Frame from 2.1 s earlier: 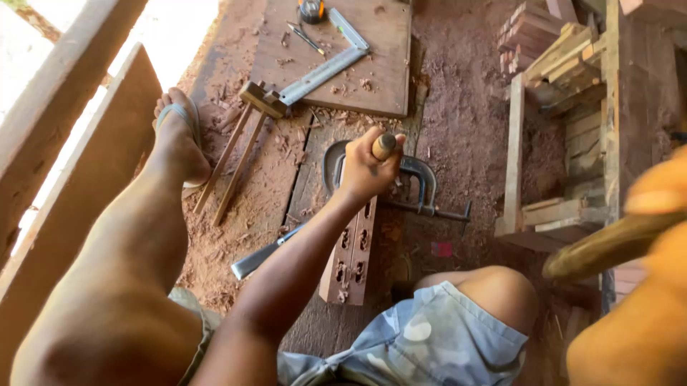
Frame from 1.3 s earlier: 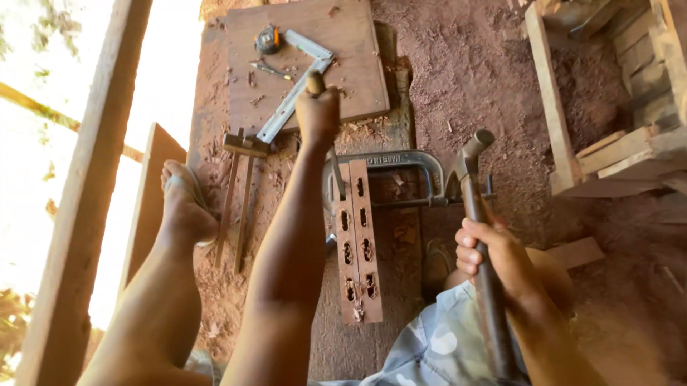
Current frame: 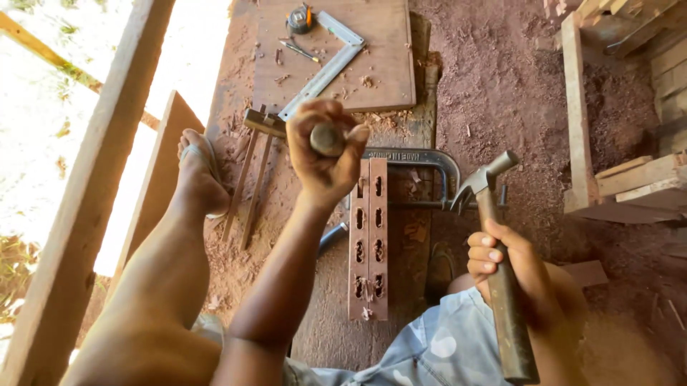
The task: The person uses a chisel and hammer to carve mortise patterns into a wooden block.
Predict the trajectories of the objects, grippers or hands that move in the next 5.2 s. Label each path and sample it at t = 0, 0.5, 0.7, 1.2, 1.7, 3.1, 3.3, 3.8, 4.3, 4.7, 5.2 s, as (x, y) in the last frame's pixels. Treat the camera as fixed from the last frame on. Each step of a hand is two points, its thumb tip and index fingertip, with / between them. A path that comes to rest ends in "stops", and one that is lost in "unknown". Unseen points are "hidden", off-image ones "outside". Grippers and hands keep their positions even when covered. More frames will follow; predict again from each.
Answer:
wooden-handled chisel: (331, 144) (322, 130) (310, 132) (313, 140) (355, 139) (348, 231) (350, 154) (359, 126) (331, 82) (316, 114) (349, 147)
claw hammer: (498, 255) (498, 260) (498, 263) (495, 266) (598, 246) (491, 225) (522, 238) (550, 222) (511, 241) (493, 252) (560, 238)
left hand: (357, 124)/(337, 119) (326, 123)/(338, 116) (313, 123)/(327, 116) (323, 142)/(335, 139) (371, 127)/(362, 132) (372, 228)/(361, 238) (374, 134)/(361, 155) (365, 77)/(369, 92) (351, 99)/(333, 87) (337, 98)/(333, 102) (369, 142)/(357, 148)
right hand: (492, 226)/(489, 231) (492, 231)/(491, 240) (492, 233)/(489, 238) (486, 235)/(485, 238) (618, 177)/outside (475, 209)/(497, 169) (512, 229)/(520, 174) (543, 221)/(545, 175) (506, 221)/(503, 188) (485, 229)/(481, 187) (553, 222)/(572, 182)

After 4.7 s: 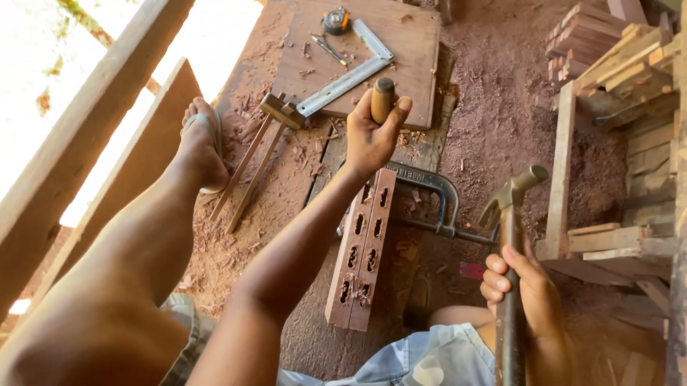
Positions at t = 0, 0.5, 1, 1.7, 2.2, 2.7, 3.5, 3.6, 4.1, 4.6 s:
wooden-handled chisel: (381, 112) (404, 150) (395, 157) (409, 160) (385, 231) (395, 120) (409, 120) (414, 94) (386, 92) (383, 130)
claw hammer: (510, 273) (590, 268) (473, 212) (537, 213) (469, 222) (535, 251) (516, 248) (515, 242) (509, 237) (504, 248)
left hand: (408, 102)/(399, 105) (425, 149)/(413, 152) (421, 150)/(410, 148) (418, 159)/(413, 157) (410, 213)/(395, 218) (423, 124)/(408, 138) (425, 111)/(416, 122) (428, 95)/(418, 103) (390, 72)/(397, 87) (413, 135)/(403, 131)
right hand: (508, 251)/(507, 213) (585, 253)/(609, 221) (456, 222)/(474, 163) (520, 232)/(544, 191) (453, 234)/(472, 184) (518, 250)/(548, 203) (502, 240)/(528, 192) (500, 237)/(527, 188) (495, 233)/(519, 187) (490, 243)/(513, 191)

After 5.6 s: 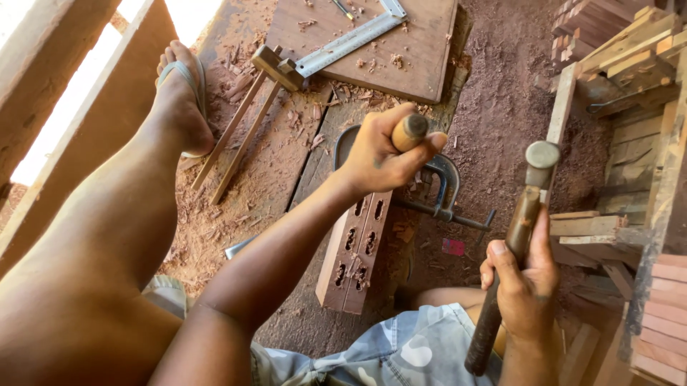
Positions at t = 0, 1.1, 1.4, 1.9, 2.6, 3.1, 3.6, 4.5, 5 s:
wooden-handled chisel: (406, 135) (415, 138) (405, 138) (401, 134) (404, 148) (410, 158) (389, 148) (398, 125) (402, 114)
claw hammer: (514, 249) (634, 244) (471, 223) (483, 212) (505, 236) (517, 241) (503, 234) (438, 246) (456, 221)
left hand: (441, 141)/(412, 150) (433, 138)/(418, 143) (425, 150)/(416, 144) (432, 114)/(428, 117) (430, 152)/(414, 160) (436, 155)/(423, 155) (413, 136)/(398, 138) (419, 178)/(406, 173) (431, 116)/(414, 124)
right hand: (496, 247)/(536, 196) (592, 252)/(615, 207) (458, 236)/(479, 178) (469, 208)/(489, 163) (516, 205)/(521, 183) (529, 205)/(524, 181) (502, 215)/(508, 180) (429, 251)/(444, 211) (439, 227)/(462, 183)

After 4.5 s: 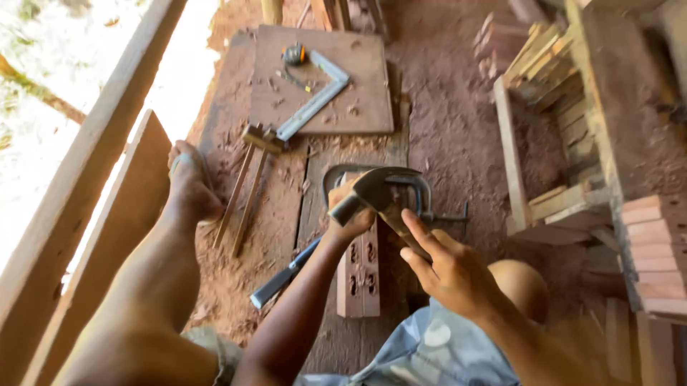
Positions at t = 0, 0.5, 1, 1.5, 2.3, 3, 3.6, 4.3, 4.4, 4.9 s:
wooden-handled chisel: (356, 151) (359, 142) (373, 224) (381, 229) (363, 228) (347, 135) (372, 150) (370, 134) stops
claw hammer: (413, 236) (426, 213) (474, 222) (479, 222) (485, 227) (471, 233) (494, 196) (636, 196) (628, 174) (576, 143)
left hand: (385, 187)/(374, 187) (382, 136)/(372, 146) (398, 234)/(386, 231) (406, 239)/(393, 235) (374, 225)/(367, 237) (373, 125)/(349, 118) (395, 140)/(380, 147) (387, 126)/(381, 130) (385, 127)/(376, 134) (392, 127)/(380, 135)
right hand: (409, 243)/(408, 206) (414, 222)/(419, 180) (461, 212)/(477, 180) (466, 208)/(484, 177) (473, 215)/(491, 180) (457, 219)/(475, 185) (483, 217)/(512, 161) (664, 146)/(673, 138) (633, 154)/(639, 148) (584, 93)/(559, 130)

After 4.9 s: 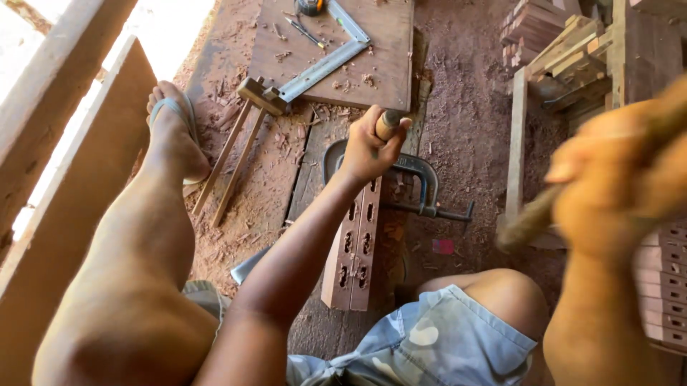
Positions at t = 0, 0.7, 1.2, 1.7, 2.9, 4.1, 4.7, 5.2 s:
wooden-handled chisel: (385, 128) (366, 128) (380, 190) hidden (367, 142) hidden (385, 133) (368, 120)
claw hammer: (612, 172) (489, 238) (495, 231) (504, 224) (474, 243) (442, 226) (495, 259) (487, 264)
left hand: (407, 123)/(393, 130) (397, 117)/(380, 128) (394, 164)/(392, 178) (402, 82)/(406, 102) (396, 142)/(382, 138) (388, 160)/(386, 146) (409, 77)/(405, 98) (393, 86)/(384, 96)
right hand: (633, 119)/(594, 155) (481, 219)/(503, 186) (489, 223)/(497, 186) (499, 216)/(510, 180) (468, 224)/(490, 194) (431, 227)/(446, 177) (495, 231)/(480, 217) (487, 224)/(471, 201)

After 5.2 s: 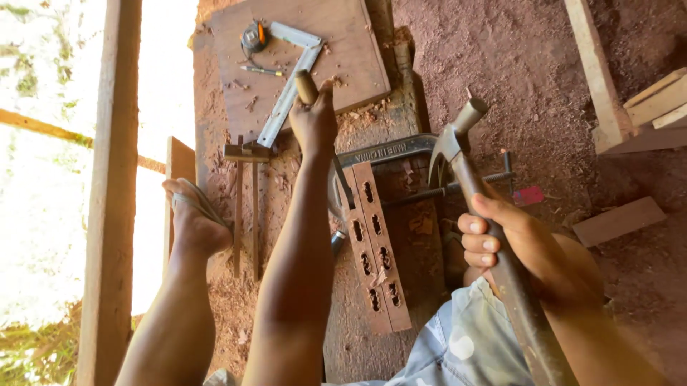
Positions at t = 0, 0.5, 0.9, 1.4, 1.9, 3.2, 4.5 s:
wooden-handled chisel: (324, 134) (372, 276) (335, 249) (265, 175) (289, 185) (325, 195) (324, 198)
claw hammer: (501, 247) (504, 240) (498, 239) (505, 243) (501, 234) (368, 200) (484, 201)
left hand: (328, 88)/(326, 102) (411, 301)/(391, 290) (354, 229)/(357, 230) (279, 148)/(269, 158) (307, 171)/(308, 178) (342, 164)/(344, 168) (348, 182)/(332, 196)
right hand: (479, 202)/(458, 174) (487, 196)/(490, 220) (483, 196)/(488, 220) (490, 199)/(490, 214) (483, 205)/(483, 201) (382, 216)/(369, 170) (459, 244)/(490, 204)

